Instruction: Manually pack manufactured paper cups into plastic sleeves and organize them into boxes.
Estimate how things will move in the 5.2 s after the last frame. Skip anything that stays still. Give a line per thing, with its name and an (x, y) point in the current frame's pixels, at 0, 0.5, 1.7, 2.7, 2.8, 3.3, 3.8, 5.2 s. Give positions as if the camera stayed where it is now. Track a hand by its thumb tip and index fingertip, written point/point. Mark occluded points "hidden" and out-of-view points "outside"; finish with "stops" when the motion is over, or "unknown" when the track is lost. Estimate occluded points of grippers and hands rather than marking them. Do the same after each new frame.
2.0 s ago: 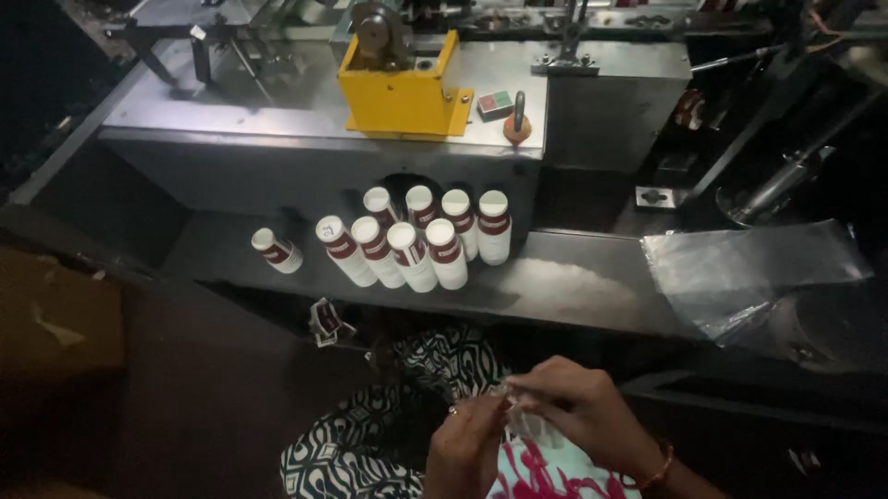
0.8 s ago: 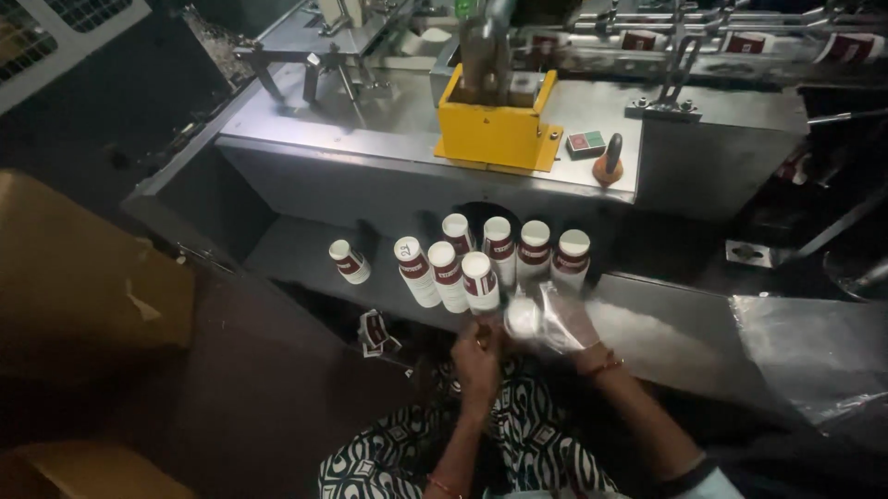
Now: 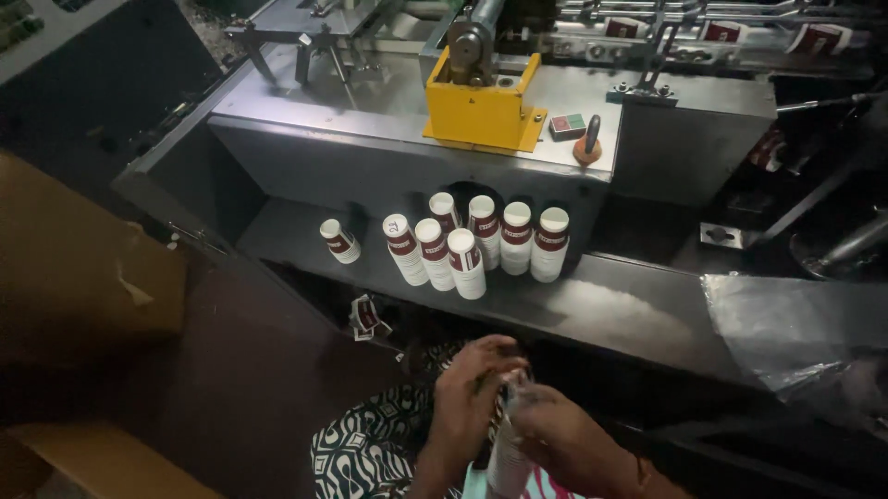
stack of paper cups: (511, 450) (566, 428) hidden hidden hidden hidden hidden hidden
stack of paper cups: (466, 263) (466, 263) (466, 263) (466, 263) (466, 263) (466, 263) (472, 292) hidden
clear plastic sleeve: (511, 444) (563, 435) hidden hidden hidden hidden hidden hidden
clear plastic sleeve: hidden hidden (802, 366) (529, 443) (538, 459) (518, 389) (440, 306) hidden
left hand: (505, 369)/(515, 359) (557, 449)/(545, 413) (455, 391)/(448, 375) (517, 440)/(517, 416) (509, 437)/(511, 423) (469, 371)/(474, 371) (451, 308)/(450, 312) unknown
right hand: (516, 447)/(511, 432) (561, 424)/(559, 372) (820, 332)/(816, 326) (533, 439)/(529, 418) (523, 437)/(527, 431) (490, 348)/(498, 357) (480, 297)/(473, 271) (713, 355)/(715, 350)

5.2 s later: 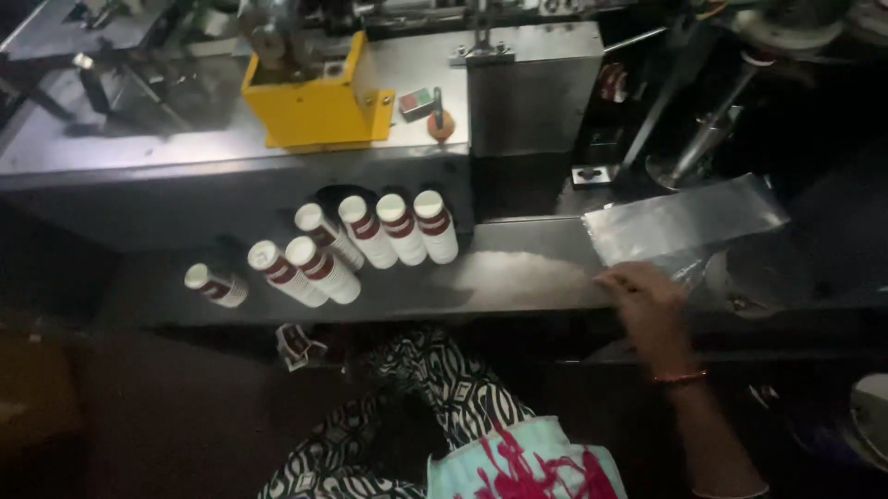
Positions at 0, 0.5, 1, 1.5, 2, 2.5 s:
clear plastic sleeve: hidden (684, 238) (477, 424) (471, 422) (483, 455) (415, 247)
right hand: (600, 284)/(601, 278) (670, 239)/(674, 235) (480, 394)/(471, 381) (475, 402)/(447, 375) (487, 441)/(498, 437) (415, 204)/(419, 193)

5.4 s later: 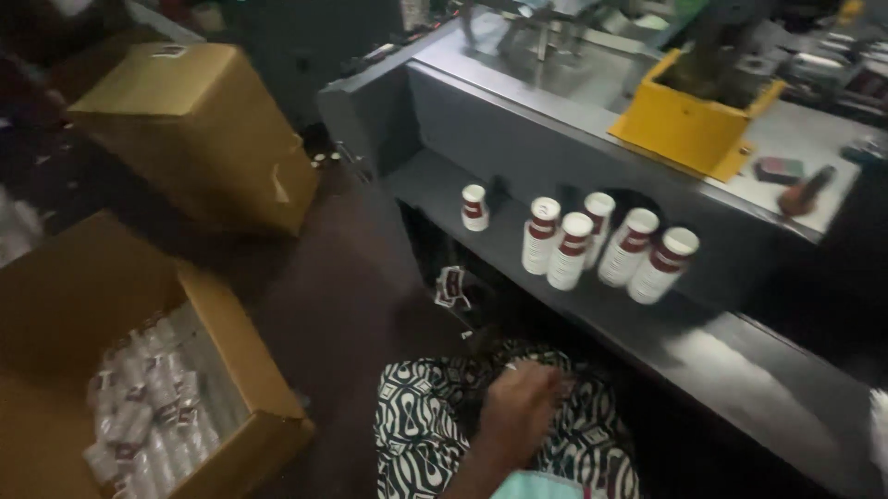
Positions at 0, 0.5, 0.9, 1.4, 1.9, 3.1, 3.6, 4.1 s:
stack of paper cups: (662, 266) (662, 266) (662, 266) (662, 266) (649, 292) (628, 450) hidden hidden
clear plastic sleeve: hidden (650, 472) (642, 466) outside (649, 310) (645, 456) hidden hidden
left hand: (566, 392)/(560, 381) (609, 434)/(622, 431) (626, 459)/(638, 441) (581, 460)/(582, 464) (642, 259)/(635, 258) (613, 446)/(614, 412) unknown

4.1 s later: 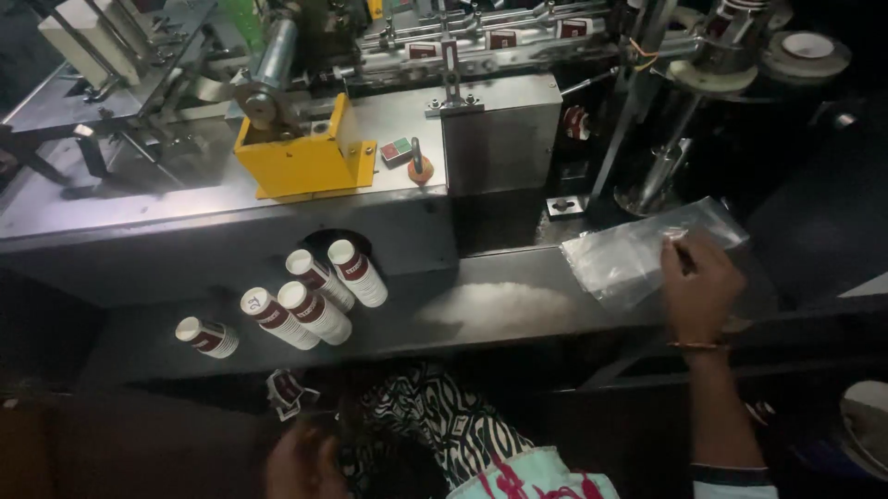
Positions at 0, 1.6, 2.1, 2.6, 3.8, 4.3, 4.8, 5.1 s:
stack of paper cups: (315, 313) (315, 313) (315, 313) (347, 342) (392, 439) hidden hidden hidden
clear plastic sleeve: (659, 249) hidden (424, 432) (344, 362) (392, 428) hidden hidden hidden
clear plastic sleeve: hidden hidden hidden hidden hidden hidden (618, 244) (568, 294)

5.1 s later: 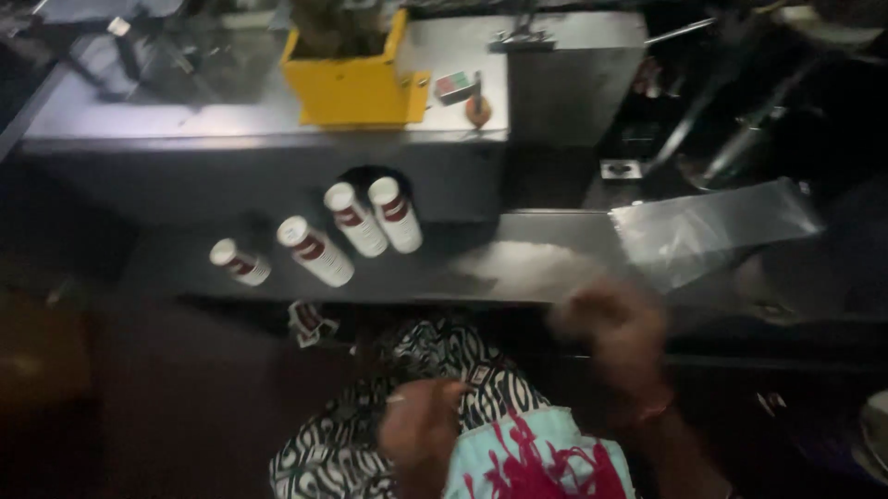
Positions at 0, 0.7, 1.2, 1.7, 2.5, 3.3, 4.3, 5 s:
stack of paper cups: (395, 215) (395, 215) (395, 215) (395, 215) (435, 255) (458, 393) hidden hidden
clear plastic sleeve: (656, 271) (481, 411) (481, 442) (474, 434) (430, 248) (449, 384) hidden hidden
clear plastic sleeve: hidden hidden hidden hidden hidden hidden (718, 205) (661, 226)
left hand: (451, 391)/(442, 391) (455, 407)/(456, 389) (460, 430)/(465, 434) unknown
right hand: (577, 307)/(573, 301) (491, 389)/(475, 362) (481, 430)/(485, 437) (484, 413)/(476, 428) (453, 266)/(445, 242) (463, 420)/(439, 350) (669, 245)/(674, 244) (659, 249)/(662, 246)

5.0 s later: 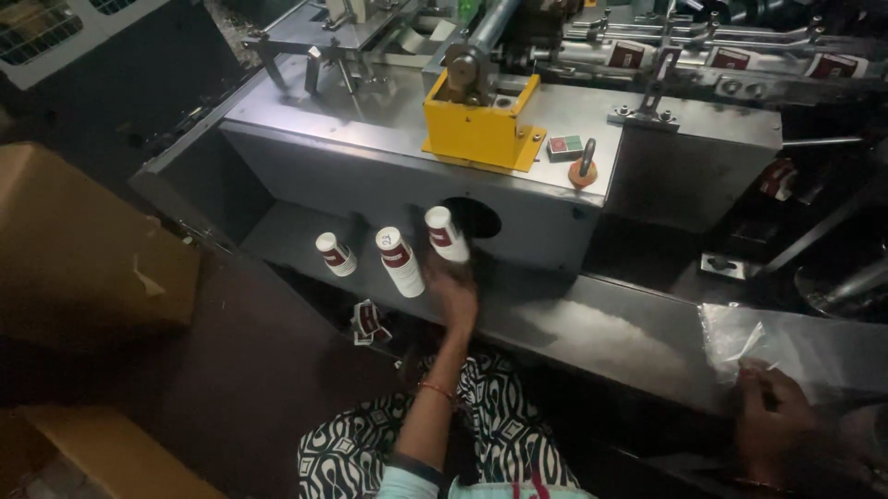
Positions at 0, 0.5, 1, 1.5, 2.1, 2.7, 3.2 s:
stack of paper cups: (447, 238) (503, 278) (503, 278) (503, 278) (503, 278) (503, 278) (517, 410)
clear plastic sleeve: (756, 349) (776, 368) (526, 417) (517, 471) (504, 492) (516, 316) (514, 412)
left hand: (469, 269)/(434, 252) (511, 352)/(499, 336) (502, 409)/(501, 408) (509, 447)/(509, 427) (487, 462)/(491, 466) (489, 301)/(490, 296) (492, 380)/(490, 382)
right hand: (748, 373)/(753, 371) (798, 377)/(799, 372) (563, 419)/(581, 366) (522, 449)/(517, 417) (516, 471)/(525, 474) (513, 267)/(514, 262) (529, 380)/(536, 376)

